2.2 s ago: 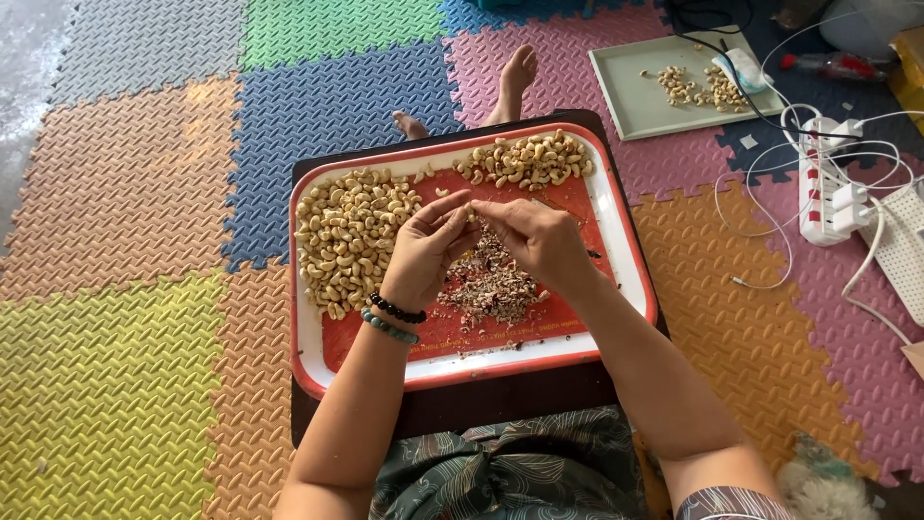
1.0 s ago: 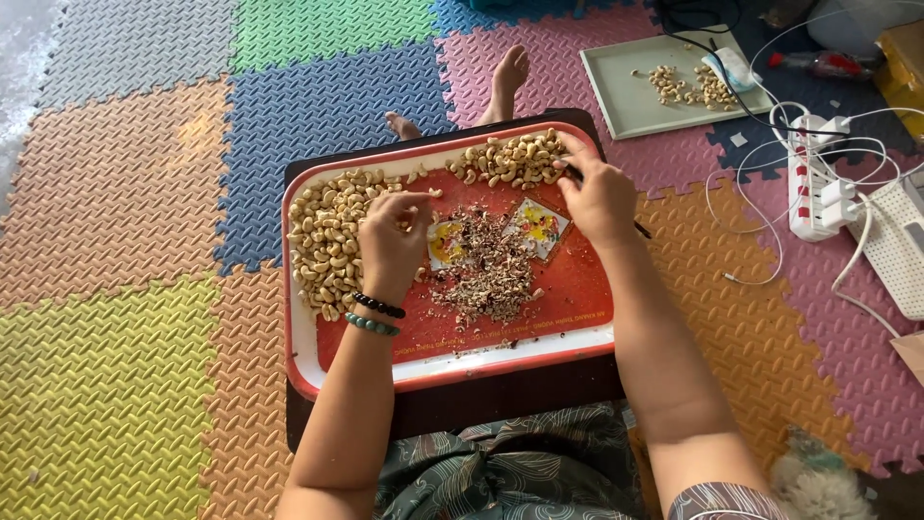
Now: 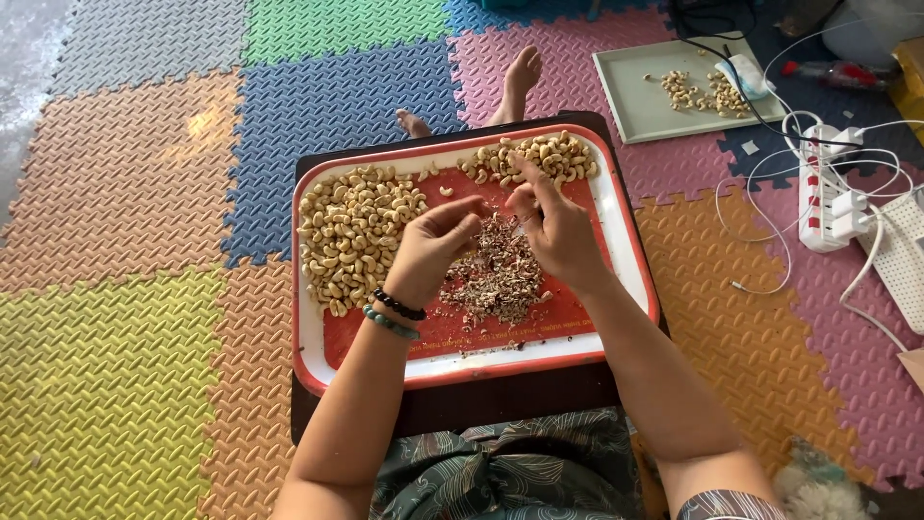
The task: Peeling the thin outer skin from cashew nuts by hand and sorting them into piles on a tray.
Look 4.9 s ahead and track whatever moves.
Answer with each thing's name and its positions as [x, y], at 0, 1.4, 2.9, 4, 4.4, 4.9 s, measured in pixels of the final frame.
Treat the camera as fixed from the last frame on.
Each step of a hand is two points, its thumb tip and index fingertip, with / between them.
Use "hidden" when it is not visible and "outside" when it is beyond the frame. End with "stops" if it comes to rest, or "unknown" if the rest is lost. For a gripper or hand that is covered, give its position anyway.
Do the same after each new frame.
small dark peeling knife: [539, 209] [522, 229] [575, 191] [537, 211] [520, 231] [521, 232]
cashew nut: hidden hidden [546, 179] [473, 209] stops
left hand: [476, 217]/[478, 198] [473, 223]/[469, 200] [451, 213]/[450, 200] [462, 215]/[468, 200] stops
right hand: [510, 199]/[514, 156] [485, 223]/[477, 201] [553, 190]/[543, 148] [511, 196]/[511, 171] [485, 220]/[475, 208] [484, 224]/[473, 193]

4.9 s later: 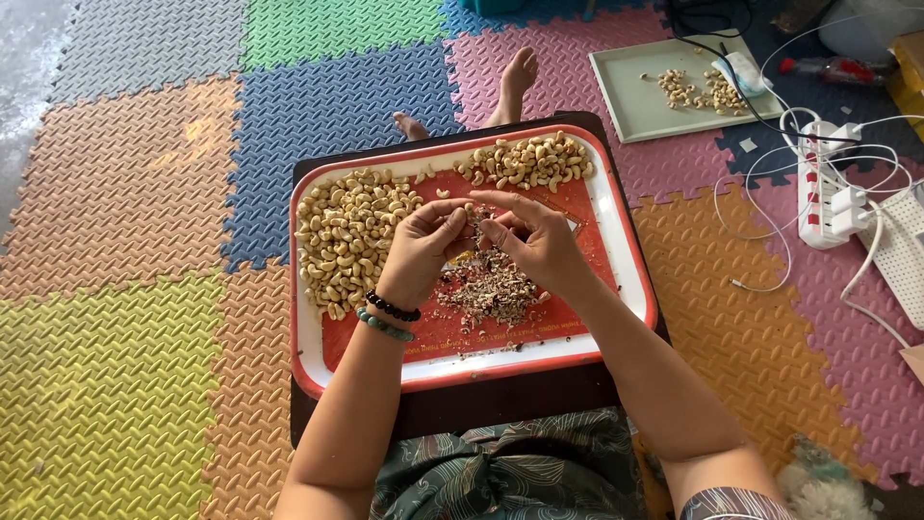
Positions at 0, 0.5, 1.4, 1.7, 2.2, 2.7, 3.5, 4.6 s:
right hand: [483, 222]/[472, 192] [480, 221]/[468, 206] [490, 220]/[480, 201] [485, 219]/[476, 206] [481, 220]/[472, 210] [486, 219]/[477, 213] [486, 227]/[475, 212] [483, 216]/[476, 205]

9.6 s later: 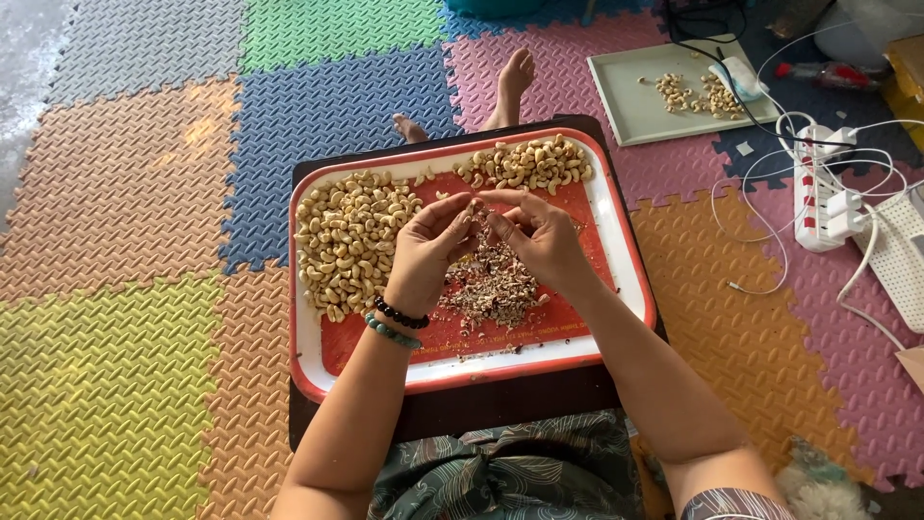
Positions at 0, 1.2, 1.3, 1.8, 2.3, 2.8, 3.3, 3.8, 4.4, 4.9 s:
small dark peeling knife: [524, 227] [526, 222] [524, 228] [521, 230] [521, 234] [522, 233] [522, 229] [587, 183] [557, 199] [522, 221]
cashew nut: [475, 207] [475, 211] [475, 209] [476, 211] [476, 212] [475, 212] [478, 212] [418, 220] hidden hidden
cashew nut: hidden hidden hidden hidden hidden hidden hidden [559, 176] [529, 199] [484, 218]
left hand: [466, 214]/[464, 197] [475, 220]/[469, 200] [475, 220]/[469, 199] [473, 221]/[471, 202] [471, 222]/[468, 204] [470, 224]/[466, 206] [473, 224]/[470, 207] [483, 232]/[484, 216] [462, 222]/[464, 204] [486, 231]/[481, 204]
right hand: [491, 219]/[483, 196] [495, 209]/[487, 193] [491, 219]/[483, 199] [485, 224]/[478, 204] [487, 227]/[479, 207] [488, 228]/[478, 208] [490, 219]/[482, 209] [563, 168]/[584, 122] [534, 204]/[539, 149] [487, 231]/[504, 166]

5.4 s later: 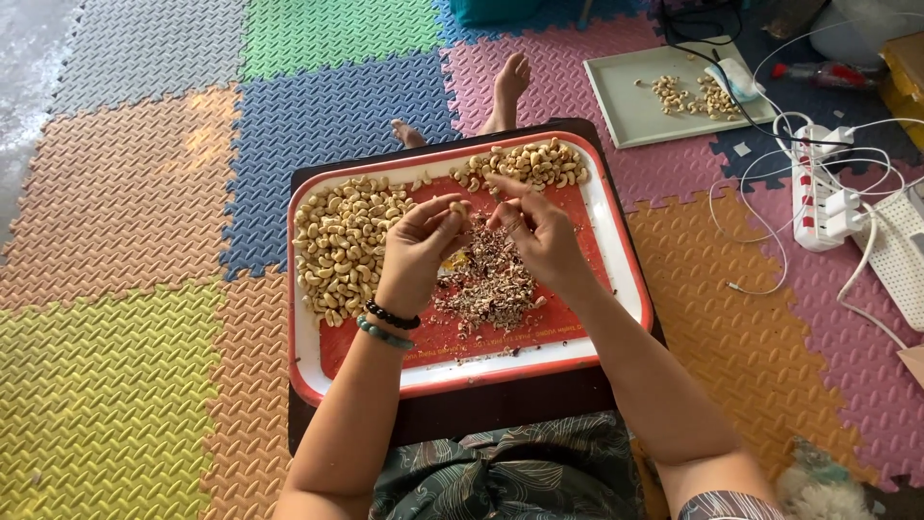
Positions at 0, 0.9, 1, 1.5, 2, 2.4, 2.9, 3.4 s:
small dark peeling knife: [525, 220] [513, 235] [513, 235] [514, 235] [515, 235] [517, 230] [516, 235] [512, 240]
right hand: [495, 211]/[490, 175] [480, 220]/[468, 203] [479, 221]/[467, 202] [483, 225]/[471, 208] [477, 225]/[469, 209] [487, 219]/[477, 205] [481, 224]/[469, 208] [476, 230]/[466, 222]

